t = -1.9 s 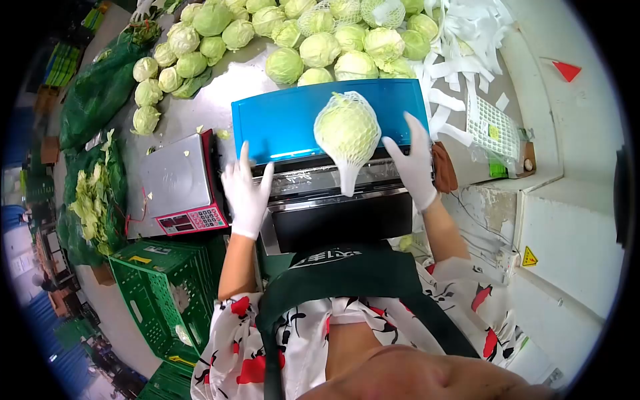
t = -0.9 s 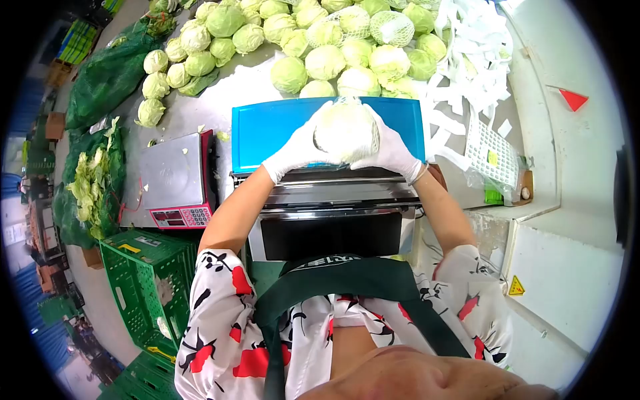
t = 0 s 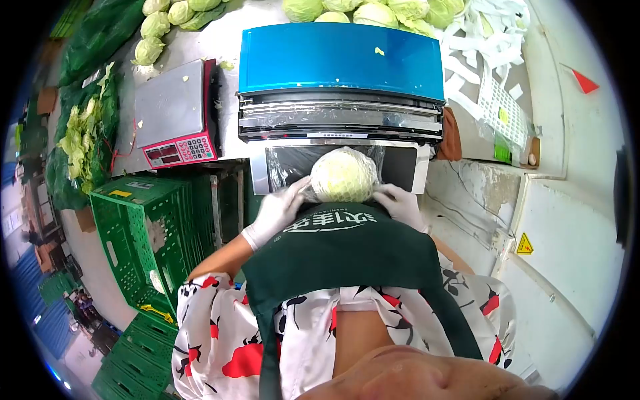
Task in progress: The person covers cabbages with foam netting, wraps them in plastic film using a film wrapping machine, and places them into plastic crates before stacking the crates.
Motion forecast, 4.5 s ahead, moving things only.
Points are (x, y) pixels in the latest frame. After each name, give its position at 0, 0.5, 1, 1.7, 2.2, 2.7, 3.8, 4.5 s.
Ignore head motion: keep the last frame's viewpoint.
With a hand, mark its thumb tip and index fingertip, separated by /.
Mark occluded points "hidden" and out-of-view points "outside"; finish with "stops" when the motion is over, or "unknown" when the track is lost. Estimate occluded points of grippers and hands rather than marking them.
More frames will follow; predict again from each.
cabbage in white foam net: (344, 177) (341, 202) (318, 213) (120, 224) hidden hidden hidden hidden
two small cabbages in one foam net: outside outside outside outside outside outside (353, 63) (353, 58)
clear plastic wrapping film: (340, 160) (338, 119) (338, 119) (338, 119) (338, 119) (338, 119) (338, 119) (351, 92)
left hand: (307, 199)/(311, 179) (323, 214)/(320, 210) (302, 176)/(323, 169) (92, 204)/(87, 216) outside outside (273, 124)/(244, 96) (319, 89)/(321, 31)
right hand: (377, 194)/(375, 192) (345, 204)/(340, 200) (333, 168)/(328, 152) (388, 8)/(392, 2) outside outside (409, 114)/(431, 108) (388, 80)/(392, 25)

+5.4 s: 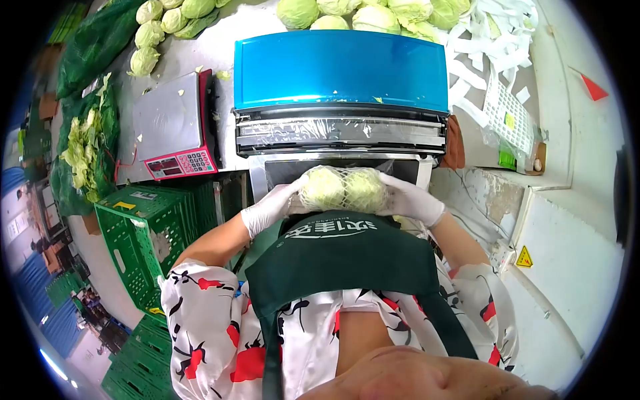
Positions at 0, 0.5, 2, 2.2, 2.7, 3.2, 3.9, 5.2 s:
two small cabbages in one foam net: (342, 189) (340, 201) (121, 258) (137, 244) (143, 246) stops
cabbage in white foam net: outside outside outside outside outside outside (350, 61) (357, 202)
clear plastic wrapping film: (340, 170) (339, 189) (344, 130) (344, 130) (344, 130) (344, 130) (344, 130) (347, 157)
left hand: (306, 179)/(315, 188) (277, 193)/(280, 184) (114, 264)/(119, 250) (120, 244)/(131, 238) (123, 107)/(112, 98) outside (266, 114)/(234, 88) (336, 201)/(338, 181)
right hand: (383, 177)/(366, 184) (403, 192)/(400, 200) (234, 161)/(233, 141) (369, 25)/(381, 21) outside outside (420, 109)/(451, 93) (376, 207)/(372, 178)

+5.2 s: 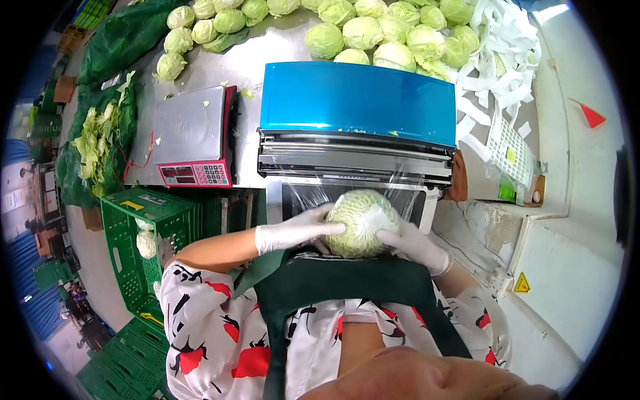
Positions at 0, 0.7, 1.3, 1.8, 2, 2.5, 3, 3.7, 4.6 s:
cabbage in white foam net: (361, 223) (352, 220) (361, 244) (233, 230) (128, 245) (145, 230) stops
cabbage in white foam net: outside outside outside outside outside outside outside outside (374, 99)
clear plastic wrapping film: (355, 185) (349, 210) (351, 157) stops
left hand: (345, 219)/(346, 205) (292, 218)/(297, 203) (327, 208)/(331, 198) (197, 237)/(200, 217) (124, 247)/(122, 229) (196, 110)/(193, 91) (318, 69)/(312, 49) (315, 66)/(311, 47) (332, 114)/(308, 76)
right hand: (378, 228)/(375, 204) (403, 226)/(397, 234) (336, 242)/(327, 233) (326, 178)/(319, 167) (313, 175)/(304, 170) (364, 31)/(372, 24) outside outside (429, 103)/(434, 97)

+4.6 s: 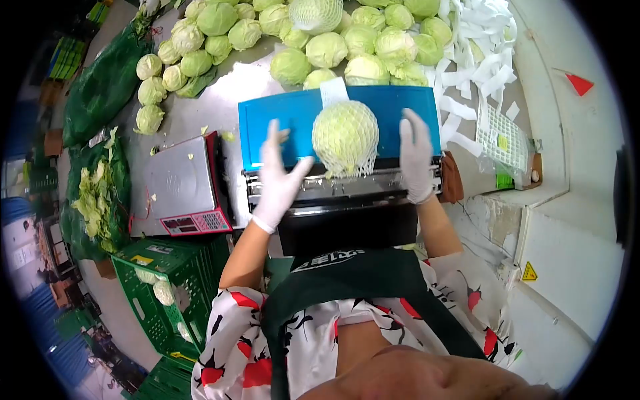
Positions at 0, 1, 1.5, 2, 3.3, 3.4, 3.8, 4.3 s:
cabbage in white foam net: (345, 135) (341, 126) (353, 252) (343, 243) (167, 303) (151, 319) (178, 317) (178, 317)
clear plastic wrapping film: (345, 186) (345, 168) (344, 216) (344, 233) (338, 186) stops
left hand: (307, 159)/(277, 125) (332, 164)/(317, 98) (339, 258)/(342, 235) (301, 263)/(304, 246) (156, 311)/(154, 292) (141, 330)/(140, 313) (155, 195)/(146, 184) (312, 4)/(303, 10)
right hand: (401, 126)/(406, 116) (357, 157)/(357, 93) (368, 252)/(363, 245) (385, 256)/(384, 256) (329, 202)/(323, 194) (346, 172)/(339, 164) (338, 19)/(349, 22) (321, 8)/(322, 6)

